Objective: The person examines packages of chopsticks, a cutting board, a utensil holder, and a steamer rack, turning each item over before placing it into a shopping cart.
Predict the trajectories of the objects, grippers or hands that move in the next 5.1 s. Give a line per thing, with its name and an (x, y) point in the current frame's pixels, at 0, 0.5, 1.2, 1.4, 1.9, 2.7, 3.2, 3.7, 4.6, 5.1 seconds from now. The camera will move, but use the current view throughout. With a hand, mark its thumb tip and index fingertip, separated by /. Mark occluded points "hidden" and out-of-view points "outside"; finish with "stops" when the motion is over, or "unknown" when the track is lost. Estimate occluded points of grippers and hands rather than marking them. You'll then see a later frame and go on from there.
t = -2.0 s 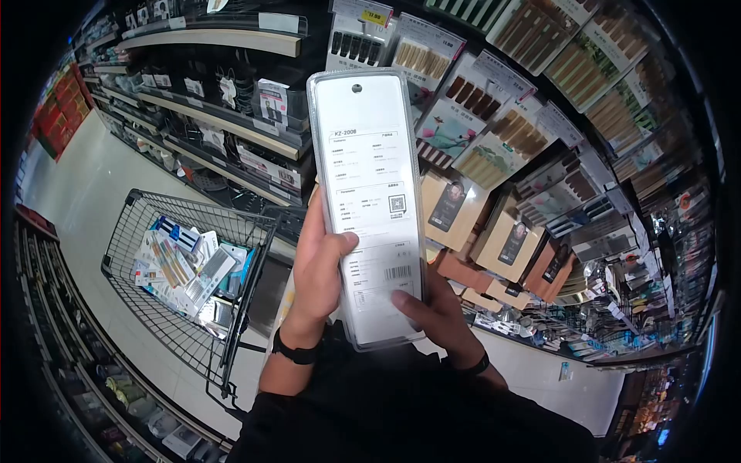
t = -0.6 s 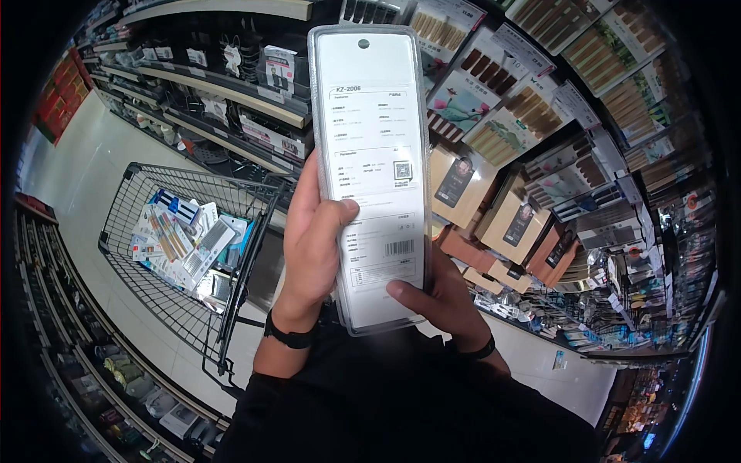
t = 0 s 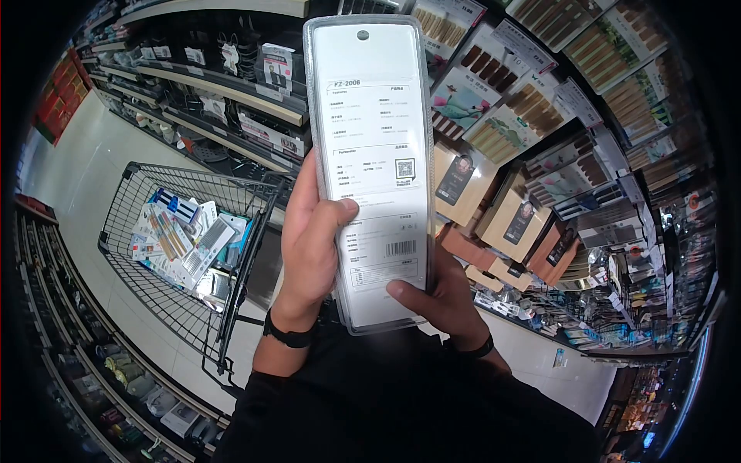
green pack of wooden chopsticks: (373, 178) (374, 176) (375, 176) (375, 175) (376, 173) (390, 161) (433, 167) (498, 176) (475, 168) (470, 164)
blue pack of wooden chopsticks: hidden hidden hidden hidden hidden (331, 156) (391, 166) (344, 183) (330, 185) (328, 182)
right hand: (390, 288)/(394, 233) (389, 287)/(395, 233) (390, 287)/(394, 233) (390, 286)/(394, 232) (390, 286)/(392, 233) (416, 239)/(405, 229) (452, 226)/(432, 221) (497, 237)/(466, 270) (491, 243)/(461, 285) (493, 242)/(459, 284)

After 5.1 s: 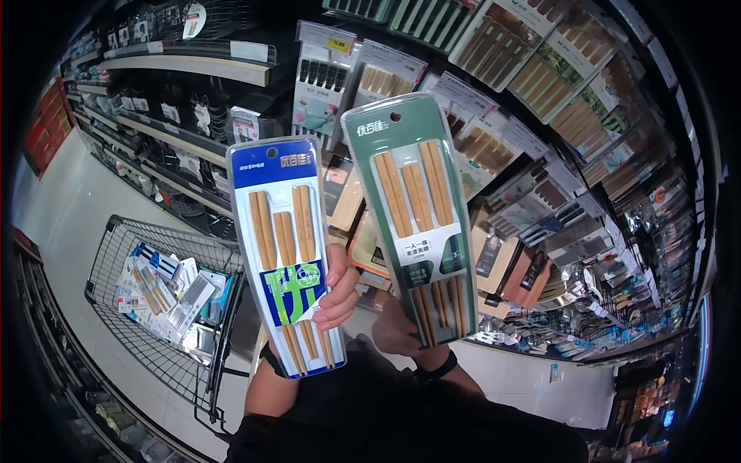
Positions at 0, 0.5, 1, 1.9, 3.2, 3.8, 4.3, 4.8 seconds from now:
green pack of wooden chopsticks: (413, 222) (346, 237) (235, 230) (184, 282) hidden hidden hidden hidden
blue pack of wooden chopsticks: (288, 256) (312, 236) hidden hidden hidden hidden hidden hidden
left hand: (288, 241)/(325, 283) (310, 232)/(321, 220) (232, 236)/(226, 223) (185, 308)/(176, 296) (275, 353)/(265, 312) unknown
right hand: (441, 288)/(414, 329) (391, 274)/(389, 294) (373, 290)/(378, 295) (394, 318)/(399, 315) (455, 293)/(450, 296) unknown

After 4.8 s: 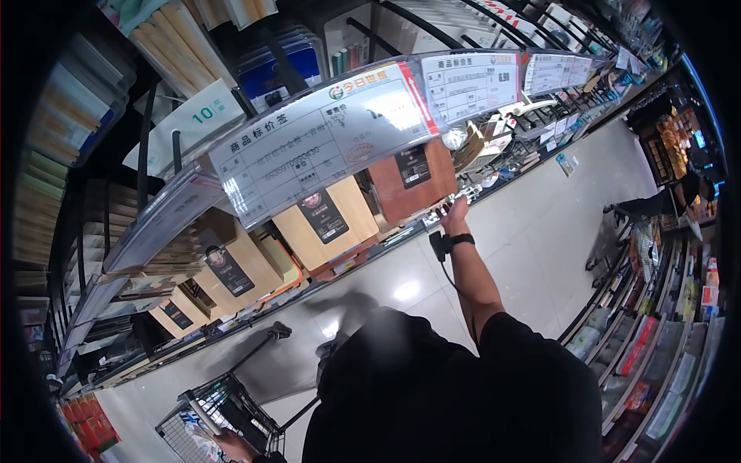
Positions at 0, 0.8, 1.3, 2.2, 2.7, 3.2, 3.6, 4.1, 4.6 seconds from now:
reddish-brown wooden cutting board: (412, 176) (412, 176) (412, 176) (413, 183) (415, 200) (424, 192) (420, 215) (407, 250) (373, 363)
left hand: (224, 431)/(211, 433) (286, 393)/(267, 385) (337, 316)/(334, 300) (396, 217)/(395, 213) (381, 211)/(390, 212) (401, 224)/(397, 220) (406, 244)/(402, 238) (388, 295)/(385, 280) (350, 410)/(344, 386)
right hand: (460, 191)/(447, 191) (366, 239)/(363, 232) (458, 182)/(452, 181) (462, 177)/(451, 176) (471, 177)/(456, 181) (475, 200)/(460, 195) (473, 234)/(463, 238) (464, 264)/(451, 277) (424, 360)/(413, 334)

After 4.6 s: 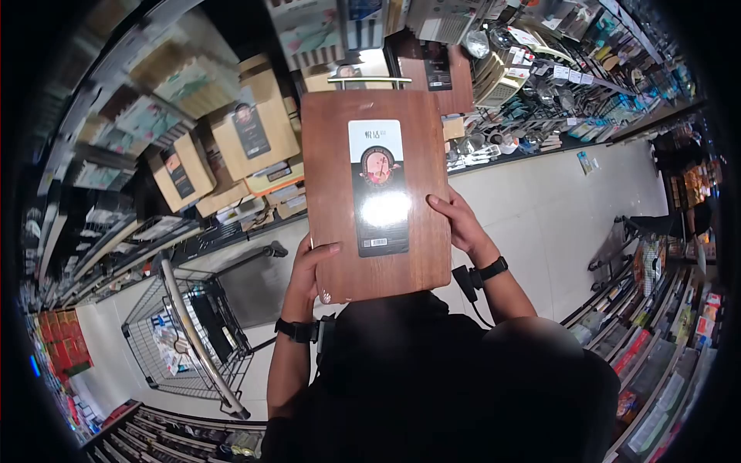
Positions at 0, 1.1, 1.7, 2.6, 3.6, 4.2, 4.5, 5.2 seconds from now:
reddish-brown wooden cutting board: (376, 191) (286, 130) (268, 187) (268, 212) (267, 202) (269, 209) stops
left hand: (337, 249)/(337, 227) (196, 269)/(191, 203) (203, 207)/(209, 189) (213, 239)/(212, 220) (208, 233)/(206, 210) (211, 236)/(211, 216) (216, 238)/(215, 219) (215, 241)/(213, 223)

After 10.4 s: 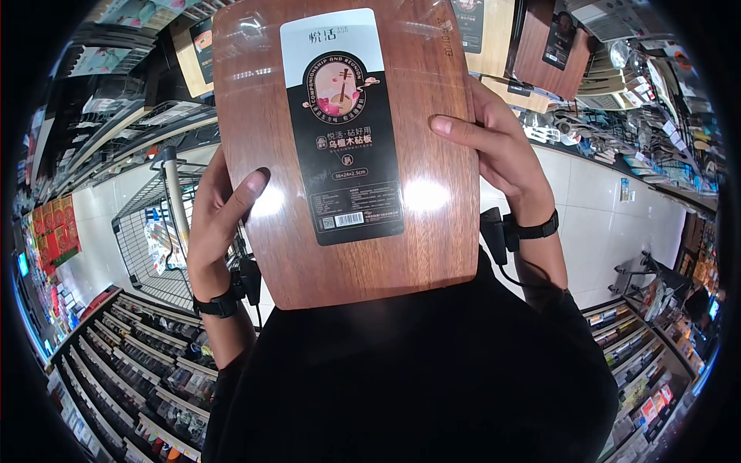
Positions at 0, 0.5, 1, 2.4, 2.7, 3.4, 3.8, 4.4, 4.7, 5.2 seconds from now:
reddish-brown wooden cutting board: (347, 139) (348, 137) (350, 134) (350, 132) (337, 129) (339, 128) (335, 133) (336, 136) (333, 129) (327, 101)
right hand: (436, 122)/(428, 82) (439, 122)/(430, 79) (437, 126)/(432, 77) (443, 123)/(435, 76) (514, 68)/(505, 41) (600, 134)/(562, 114) (577, 99)/(533, 88) (522, 122)/(489, 99) (549, 103)/(503, 97) (542, 103)/(519, 87)

